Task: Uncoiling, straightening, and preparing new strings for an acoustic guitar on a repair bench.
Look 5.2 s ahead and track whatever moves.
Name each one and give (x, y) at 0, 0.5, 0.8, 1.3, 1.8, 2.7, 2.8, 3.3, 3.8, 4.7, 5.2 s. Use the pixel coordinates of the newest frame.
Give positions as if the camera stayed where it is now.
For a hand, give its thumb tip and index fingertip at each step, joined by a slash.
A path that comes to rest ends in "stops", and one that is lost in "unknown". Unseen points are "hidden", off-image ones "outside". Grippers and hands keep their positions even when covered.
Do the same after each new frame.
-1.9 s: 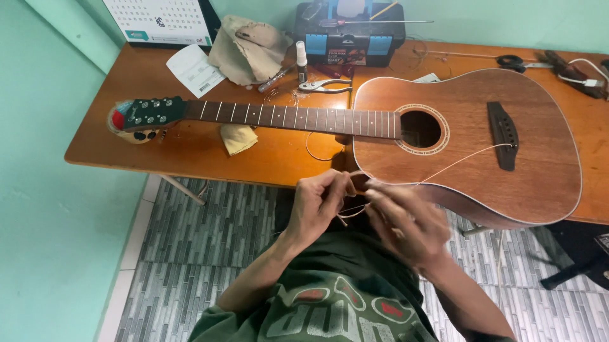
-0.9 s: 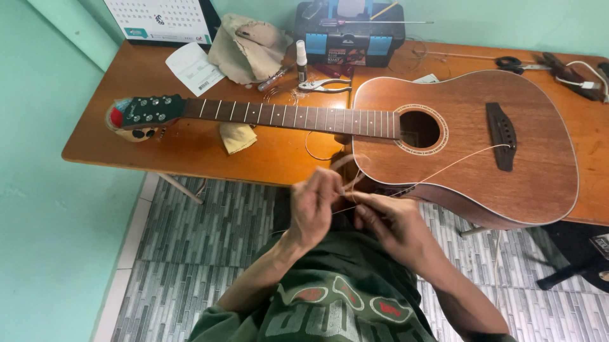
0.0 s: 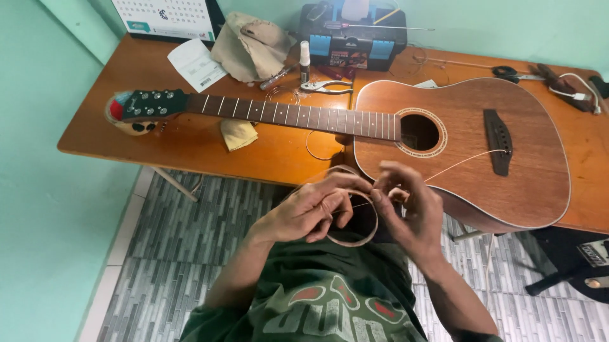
coiled bronze guitar string: (349, 211) (360, 217) (349, 216) (354, 212) (343, 226) (352, 208) (351, 206) (359, 201) (368, 201) (343, 189) (341, 187)
left hand: (336, 192)/(363, 180) (343, 199)/(375, 211) (351, 200)/(369, 196) (350, 194)/(368, 188) (340, 198)/(358, 188) (336, 192)/(348, 174) (335, 194)/(347, 176) (346, 197)/(355, 178) (354, 208)/(367, 190) (327, 183)/(332, 162) (324, 177)/(327, 160)
right hand: (370, 195)/(378, 165) (379, 207)/(363, 192) (373, 221)/(362, 197) (367, 224)/(358, 205) (373, 199)/(380, 166) (399, 202)/(395, 197) (397, 205)/(392, 197) (380, 213)/(382, 192) (384, 208)/(381, 192) (406, 209)/(410, 191) (415, 204)/(414, 195)

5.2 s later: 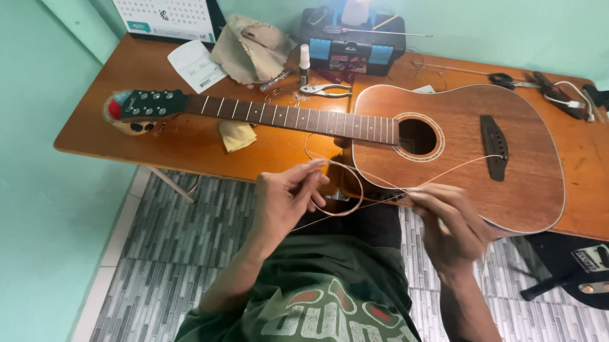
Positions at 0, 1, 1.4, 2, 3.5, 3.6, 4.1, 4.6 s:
coiled bronze guitar string: (339, 188) (337, 194) (352, 252) (362, 188) (362, 199) (368, 207) (364, 231) (343, 179)
left hand: (322, 179)/(325, 161) (340, 203)/(343, 148) (353, 233)/(372, 212) (331, 186)/(345, 193) (339, 193)/(364, 204) (341, 196)/(366, 212) (341, 209)/(358, 231) (318, 183)/(329, 185)
right hand: (412, 206)/(411, 197) (347, 251)/(336, 239) (363, 226)/(354, 203) (408, 186)/(411, 171) (412, 217)/(400, 212) (431, 191)/(414, 186) (439, 183)/(425, 187) (438, 206)/(424, 193)

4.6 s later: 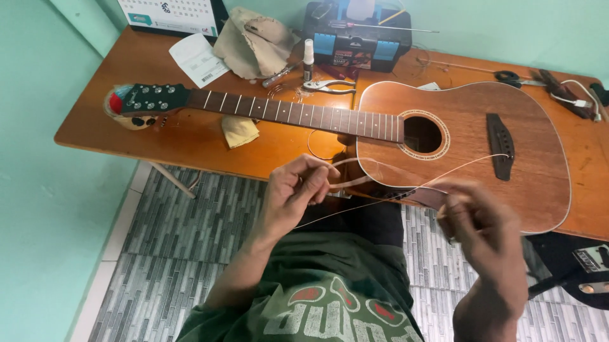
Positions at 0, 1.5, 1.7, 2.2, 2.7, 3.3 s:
coiled bronze guitar string: (350, 175) (374, 197) (373, 195) (348, 186) (340, 157) (389, 164)
left hand: (325, 178)/(335, 181) (363, 222)/(344, 207) (362, 223)/(349, 204) (320, 174)/(334, 178) (314, 153)/(329, 153) (380, 194)/(383, 161)
right hand: (446, 204)/(432, 190) (442, 185)/(424, 171) (418, 179)/(407, 188) (432, 205)/(416, 191) (407, 194)/(404, 177) (394, 176)/(389, 168)

